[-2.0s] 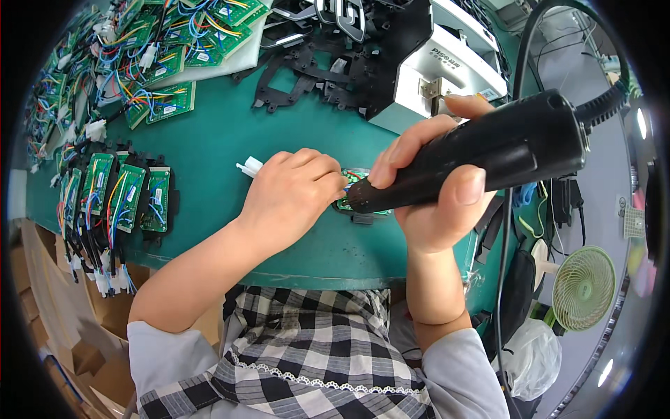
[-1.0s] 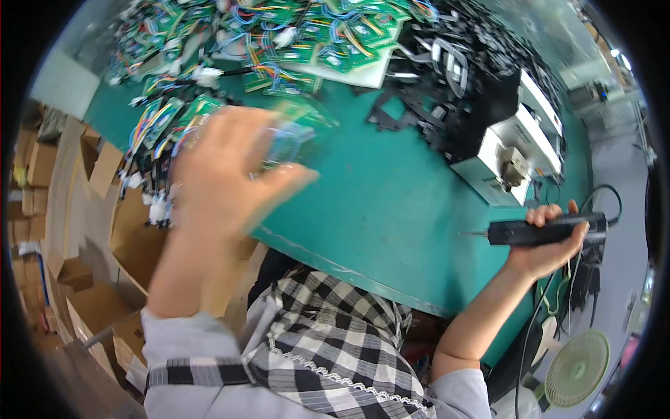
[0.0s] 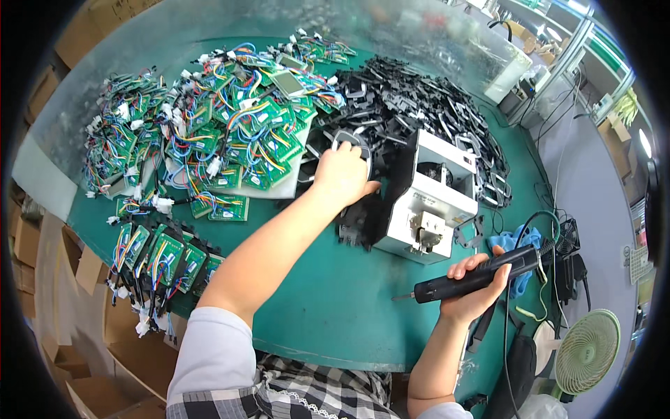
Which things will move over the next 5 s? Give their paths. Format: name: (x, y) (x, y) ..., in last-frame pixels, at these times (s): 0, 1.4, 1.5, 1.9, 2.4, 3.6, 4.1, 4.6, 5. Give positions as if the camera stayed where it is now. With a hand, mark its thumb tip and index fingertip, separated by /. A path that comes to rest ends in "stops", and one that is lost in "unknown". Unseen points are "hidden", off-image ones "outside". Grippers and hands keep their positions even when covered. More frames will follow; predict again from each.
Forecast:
black electric screwdriver: (476, 277) (476, 275) (480, 276) (478, 276) (481, 277) (515, 237) (502, 242) (488, 275) (477, 272)
black plastic bracket: hidden (352, 300) (352, 300) (352, 300) (352, 300) (372, 304) stops
green circuit board with wires: hidden hidden hidden hidden (250, 96) (369, 304) stops
left hand: (373, 187)/(351, 171) (335, 267)/(333, 253) (282, 187)/(283, 176) (270, 121)/(251, 92) (248, 114)/(234, 92) (353, 322)/(366, 294) (349, 319)/(359, 290) stops
right hand: (510, 268)/(497, 245) (510, 264)/(497, 242) (513, 265)/(501, 243) (512, 266)/(500, 244) (513, 265)/(501, 244) (535, 224)/(528, 198) (508, 225)/(510, 196) (513, 272)/(505, 239) (475, 269)/(478, 237)

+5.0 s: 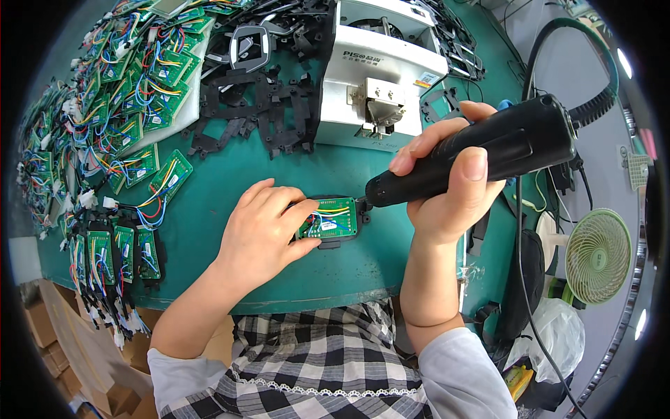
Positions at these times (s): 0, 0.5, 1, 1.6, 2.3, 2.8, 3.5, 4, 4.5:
black electric screwdriver: (473, 153) (458, 158) (527, 107) (488, 125) (444, 176) (517, 97) (430, 115) (347, 94) (332, 99)
black plastic bracket: (331, 220) (331, 220) (330, 213) (321, 203) (320, 203) (330, 206) (329, 206) (327, 215) (329, 222)
green circuit board with wires: (328, 218) (329, 219) (327, 212) (319, 201) (318, 201) (328, 204) (328, 203) (324, 206) (319, 210)
left hand: (311, 242)/(314, 207) (311, 244)/(313, 209) (309, 240)/(300, 198) (307, 230)/(287, 193) (298, 231)/(281, 192) (302, 232)/(299, 200) stops
right hand: (472, 147)/(460, 100) (433, 175)/(431, 109) (589, 107)/(543, 46) (523, 113)/(490, 49) (424, 207)/(421, 122) (571, 78)/(530, 32) (451, 89)/(424, 43) (267, 132)/(308, 69) (240, 170)/(277, 77)

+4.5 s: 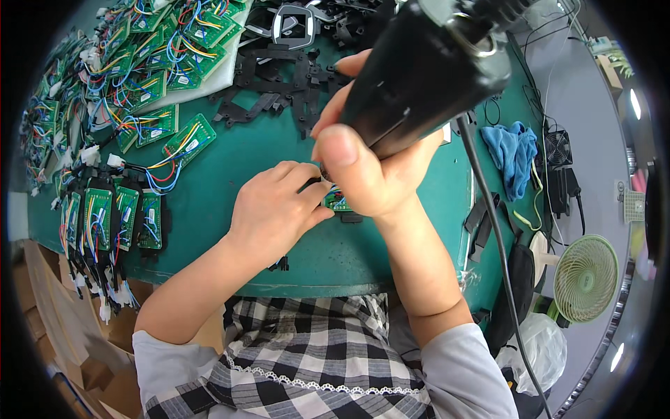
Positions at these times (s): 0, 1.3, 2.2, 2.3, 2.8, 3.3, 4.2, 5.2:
black electric screwdriver: (414, 89) (437, 146) (442, 174) (433, 167) (427, 181) (475, 175) (450, 161) (471, 164)
green circuit board with wires: (341, 197) (343, 194) (343, 192) (343, 192) (342, 193) (356, 195) (97, 219) (97, 219)
left hand: (322, 213)/(324, 186) (318, 196)/(322, 186) (318, 198)/(322, 189) (318, 198)/(321, 189) (318, 197)/(320, 189) (336, 208)/(341, 169) (320, 247)/(307, 163) (269, 13)/(275, 6)
right hand: (319, 133)/(353, 57) (426, 159)/(417, 90) (451, 196)/(434, 95) (449, 193)/(434, 95) (424, 206)/(417, 105) (547, 168)/(501, 112) (516, 146)/(479, 112) (520, 154)/(489, 122)

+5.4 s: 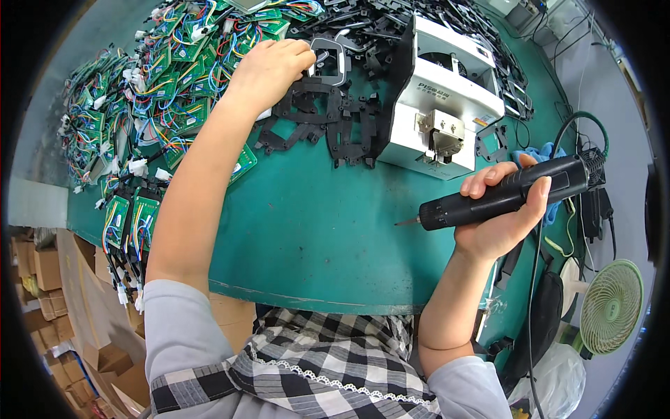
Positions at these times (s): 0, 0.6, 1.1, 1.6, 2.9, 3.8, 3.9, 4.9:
black electric screwdriver: (502, 195) (512, 194) (528, 203) (520, 198) (552, 148) (493, 188) (493, 188) (538, 144)
green circuit board with wires: (241, 162) (241, 162) (283, 182) (337, 208) (355, 215) (363, 237) (363, 237) (374, 218)
black plastic bracket: hidden hidden (364, 238) (364, 238) (364, 238) (366, 239) (366, 239) (377, 220)
silver-edged plastic frame: (326, 61) (312, 60) (300, 59) stops
left hand: (291, 69)/(309, 59) (306, 58)/(317, 49) (275, 195)/(264, 158) (315, 223)/(326, 183) (336, 238)/(333, 211) (343, 253)/(349, 228) (343, 253)/(349, 228) (343, 243)/(358, 214)
right hand: (549, 185)/(520, 152) (556, 187)/(531, 158) (574, 198)/(554, 169) (564, 196)/(542, 163) (573, 128)/(546, 84) (483, 200)/(479, 139) (481, 202)/(477, 140) (564, 136)/(536, 76)

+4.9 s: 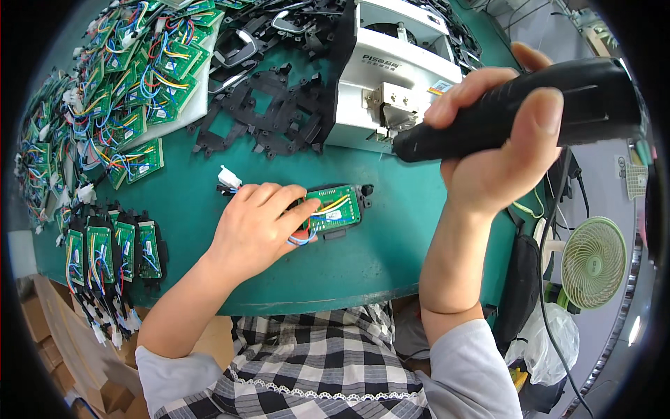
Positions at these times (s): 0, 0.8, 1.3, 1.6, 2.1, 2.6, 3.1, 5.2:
black electric screwdriver: (513, 113) (458, 181) (527, 113) (507, 108) (409, 104) (390, 105) (525, 106) (487, 160)
green circuit board with wires: (331, 207) (331, 200) (336, 211) (338, 212) (341, 210) (337, 213) (338, 213) (56, 244)
black plastic bracket: (334, 209) (331, 204) (339, 213) (339, 214) (338, 214) (336, 218) (340, 215) (53, 253)
left hand: (302, 238)/(313, 205) (299, 230)/(308, 198) (304, 227)/(305, 197) (302, 232)/(310, 202) (296, 230)/(311, 200) (295, 230)/(309, 201) (313, 230)/(308, 204) (73, 254)/(60, 246)
right hand: (549, 104)/(504, 40) (439, 216)/(428, 123) (599, 113)/(555, 51) (568, 98)/(521, 42) (362, 97)/(381, 55) (318, 149)/(337, 69) (593, 98)/(549, 49) (537, 140)/(507, 118)

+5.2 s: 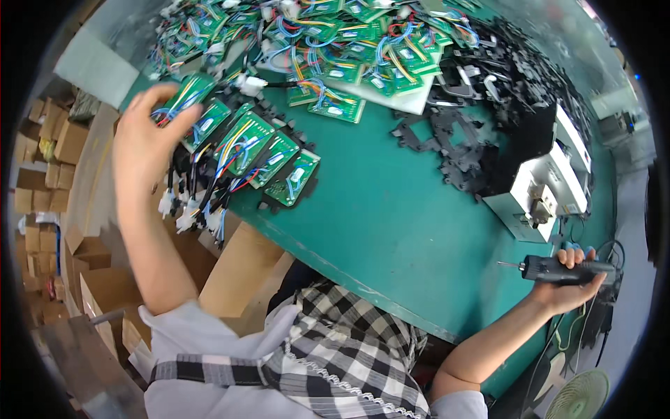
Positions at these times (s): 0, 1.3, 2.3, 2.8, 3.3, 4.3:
black electric screwdriver: (565, 271) (564, 275) (562, 272) (610, 255) (610, 237) (574, 238)
green circuit board with wires: (185, 100) (202, 125) stops
black plastic bracket: (188, 102) (206, 129) hidden hidden hidden hidden
green circuit board with wires: (337, 105) (337, 105) (450, 213) (444, 243) (443, 239) (447, 244)
left hand: (209, 121)/(194, 104) (435, 221)/(423, 211) (402, 207)/(419, 181) (417, 260)/(433, 227) (415, 253)/(428, 222) (420, 255)/(429, 231)
right hand: (601, 272)/(591, 248) (598, 281)/(590, 252) (596, 276)/(586, 249) (636, 264)/(635, 227) (632, 230)/(627, 204) (582, 226)/(580, 201)

